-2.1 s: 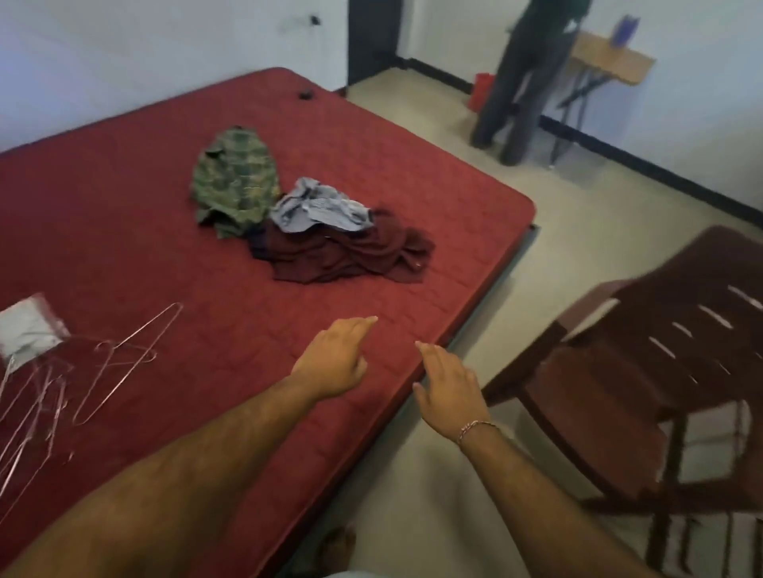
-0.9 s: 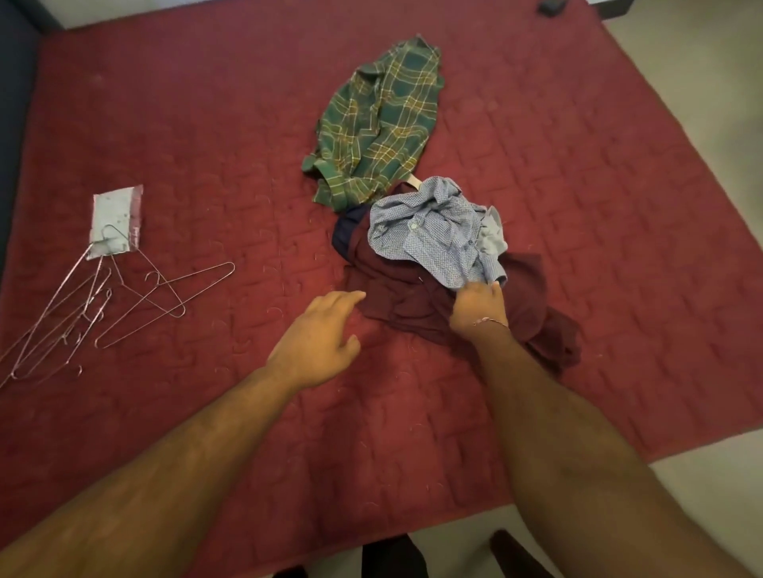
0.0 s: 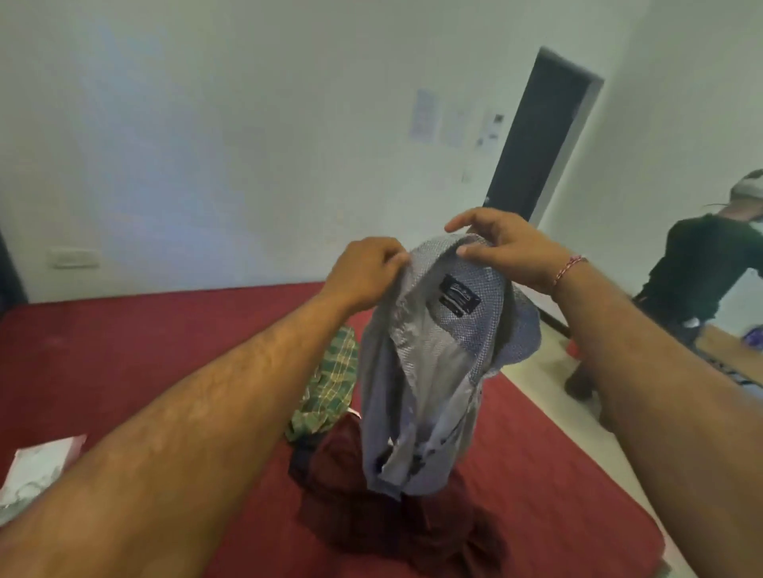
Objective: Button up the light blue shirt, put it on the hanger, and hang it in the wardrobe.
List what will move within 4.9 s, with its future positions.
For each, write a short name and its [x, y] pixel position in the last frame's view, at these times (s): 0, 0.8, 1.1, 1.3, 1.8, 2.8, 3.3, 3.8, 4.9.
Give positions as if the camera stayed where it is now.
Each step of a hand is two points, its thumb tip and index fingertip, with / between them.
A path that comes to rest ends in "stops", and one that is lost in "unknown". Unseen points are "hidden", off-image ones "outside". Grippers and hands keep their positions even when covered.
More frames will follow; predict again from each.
light blue patterned shirt: [432, 364] [291, 432] [303, 498] [306, 557] outside outside outside outside outside
left hand: [401, 250]/[401, 266] [221, 209]/[229, 199] [186, 310]/[165, 275] [178, 386]/[160, 355] outside outside outside [2, 513]/[10, 517] outside
right hand: [456, 256]/[447, 238] [508, 285]/[504, 290] [490, 332]/[485, 345] [481, 393]/[507, 420] [437, 433]/[433, 443] [290, 470]/[300, 481] [293, 479]/[300, 484] [280, 501]/[280, 502] outside

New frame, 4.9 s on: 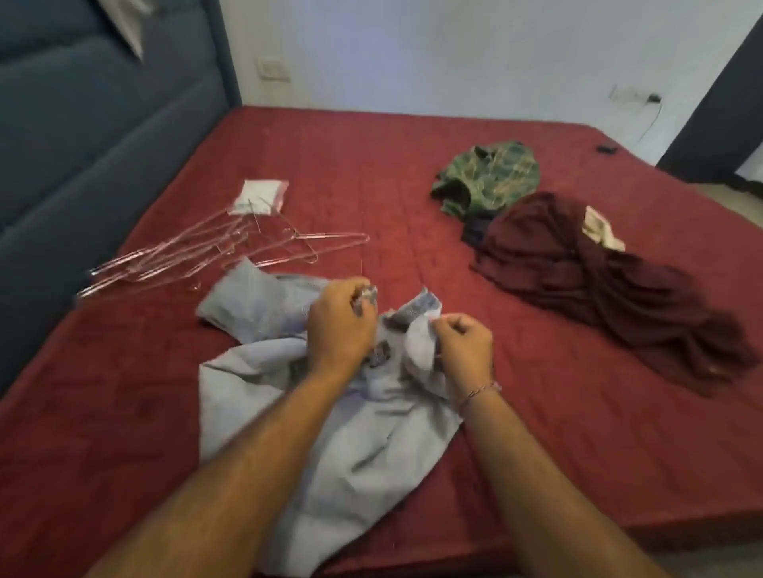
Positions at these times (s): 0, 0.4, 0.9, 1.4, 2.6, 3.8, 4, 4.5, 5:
light blue patterned shirt: [340, 411] [323, 409] [322, 422] [323, 428] [323, 427] [324, 424] [324, 423] [333, 433] [344, 402]
left hand: [364, 300]/[374, 291] [377, 386]/[381, 380] [365, 384]/[366, 372] [380, 402]/[384, 394] [375, 398]/[380, 403] [356, 386]/[367, 391] [353, 404]/[367, 394] [320, 387]/[322, 380] [319, 256]/[314, 255]
right hand: [431, 329]/[432, 338] [411, 382]/[420, 396] [403, 391]/[409, 397] [388, 401]/[398, 407] [383, 401]/[389, 400] [368, 416]/[374, 400] [378, 405]/[376, 400] [383, 407]/[383, 410] [423, 287]/[432, 305]

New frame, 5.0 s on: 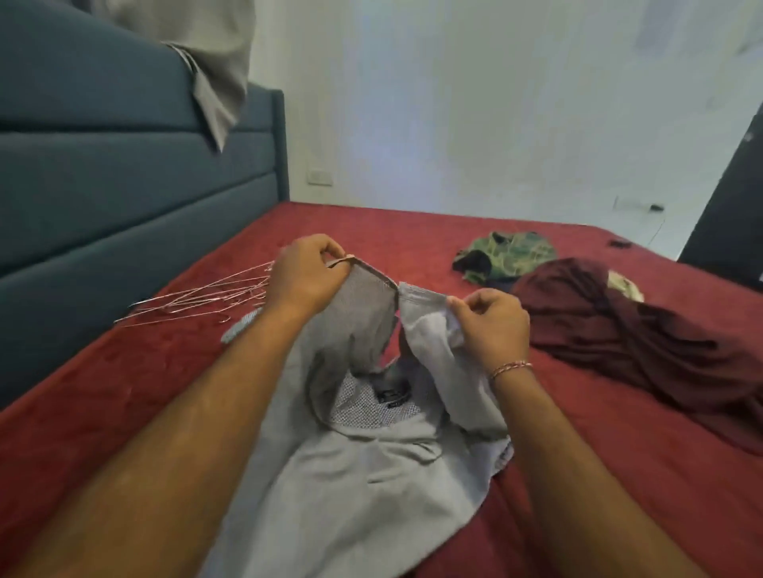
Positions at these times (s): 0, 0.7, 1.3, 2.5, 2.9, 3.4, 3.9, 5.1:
light blue patterned shirt: [364, 417] [338, 442] [338, 453] [327, 457] [324, 452] [327, 450] [331, 445] [357, 448]
left hand: [352, 261]/[348, 260] [380, 475]/[376, 471] [379, 474]/[373, 481] [378, 481]/[378, 490] [366, 482]/[372, 496] [367, 482]/[371, 498] [343, 505]/[348, 478] [354, 324]/[349, 335]
right hand: [450, 298]/[459, 316] [395, 475]/[399, 483] [391, 482]/[395, 482] [381, 490]/[385, 485] [381, 502]/[382, 493] [382, 480]/[392, 481] [382, 499]/[379, 493] [443, 336]/[447, 351]

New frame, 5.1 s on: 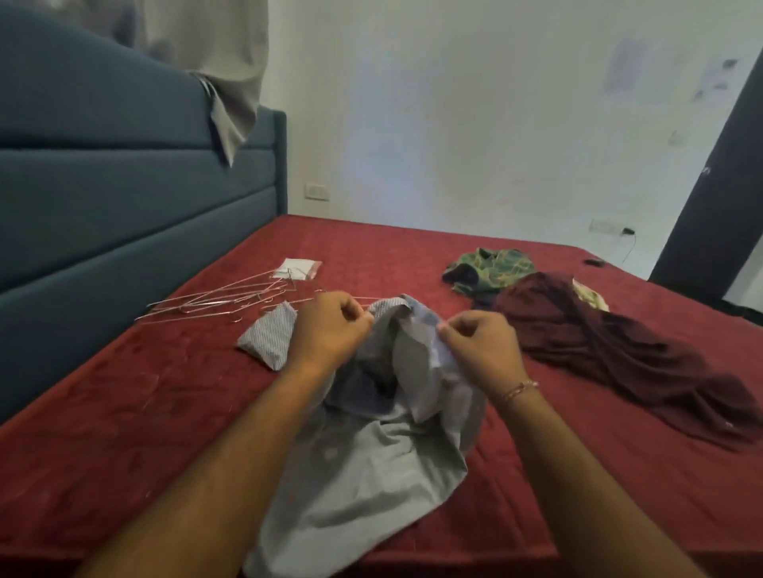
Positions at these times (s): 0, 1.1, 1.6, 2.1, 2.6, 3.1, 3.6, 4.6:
light blue patterned shirt: [370, 417] [351, 422] [343, 419] [346, 421] [343, 419] [345, 422] [348, 421] [353, 394]
left hand: [368, 317]/[364, 325] [389, 458]/[384, 460] [378, 455]/[374, 457] [374, 452]/[380, 463] [374, 448]/[378, 459] [383, 453]/[384, 469] [342, 459]/[353, 443] [372, 309]/[334, 317]
right hand: [440, 328]/[442, 340] [395, 456]/[398, 455] [401, 460]/[391, 452] [382, 464]/[385, 452] [383, 464]/[388, 457] [388, 459]/[391, 455] [399, 470]/[398, 462] [442, 292]/[454, 300]

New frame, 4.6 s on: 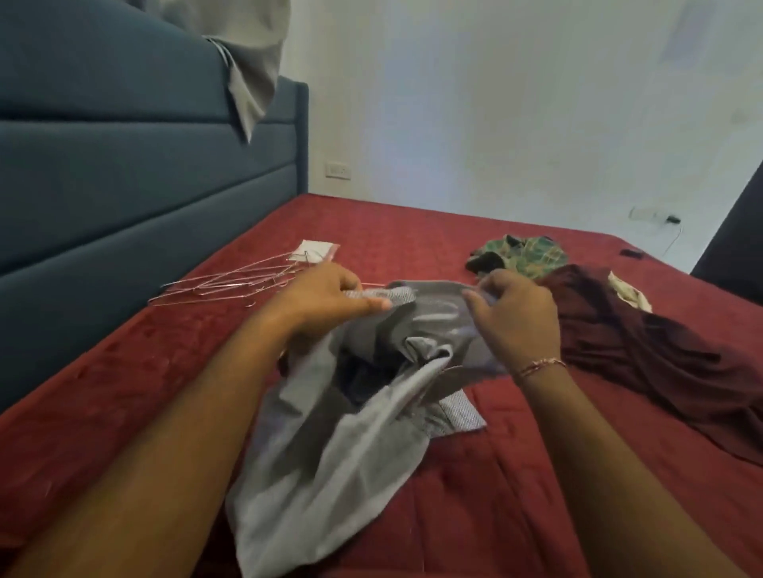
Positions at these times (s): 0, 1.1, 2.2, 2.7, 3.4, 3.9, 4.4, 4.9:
light blue patterned shirt: [364, 399] [362, 411] [360, 411] [360, 409] [359, 413] [358, 415] [361, 415] [392, 326]
left hand: [387, 308]/[346, 314] [390, 460]/[390, 463] [387, 465]/[385, 466] [390, 457]/[391, 467] [383, 466]/[387, 478] [361, 449]/[369, 441] [365, 476]/[362, 473] [398, 184]/[390, 191]
right hand: [467, 290]/[480, 299] [399, 467]/[401, 464] [396, 471]/[398, 462] [393, 471]/[395, 458] [395, 479]/[394, 477] [411, 478]/[411, 473] [426, 472]/[420, 471] [492, 199]/[499, 211]

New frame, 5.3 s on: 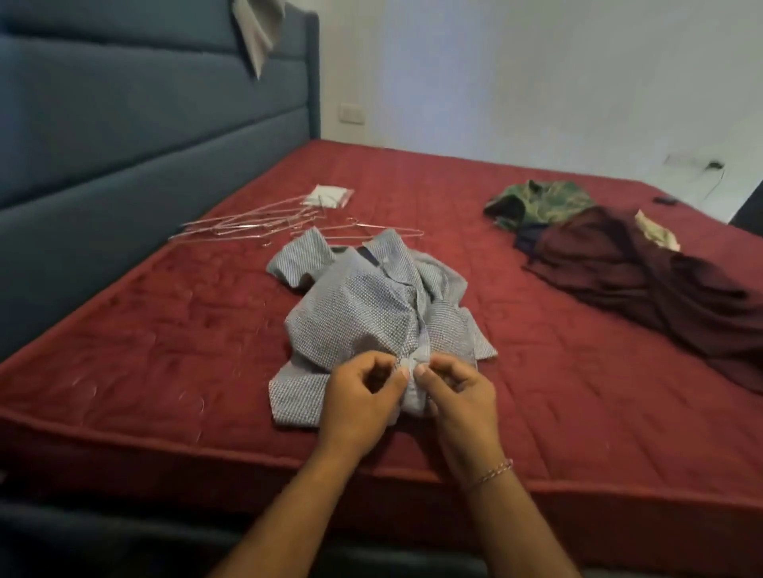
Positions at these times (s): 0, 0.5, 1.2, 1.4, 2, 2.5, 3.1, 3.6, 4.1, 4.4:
light blue patterned shirt: [376, 319] [376, 327] [374, 328] [375, 328] [374, 329] [374, 330] [374, 332] [374, 324] [381, 321] [373, 338]
left hand: [405, 372]/[402, 377] [396, 386]/[395, 385] [399, 391]/[398, 395] [397, 389]/[394, 394] [398, 387]/[403, 397] [397, 388]/[402, 397] [376, 387]/[383, 378] [362, 369]/[366, 367] [375, 310]/[383, 299] [383, 433]/[380, 420]
right hand: [415, 372]/[415, 362] [416, 391]/[418, 383] [415, 397]/[415, 390] [423, 398]/[414, 390] [407, 396]/[406, 386] [409, 406]/[409, 402] [436, 388]/[437, 390] [426, 407]/[424, 410] [458, 344]/[459, 350] [413, 428]/[410, 430]

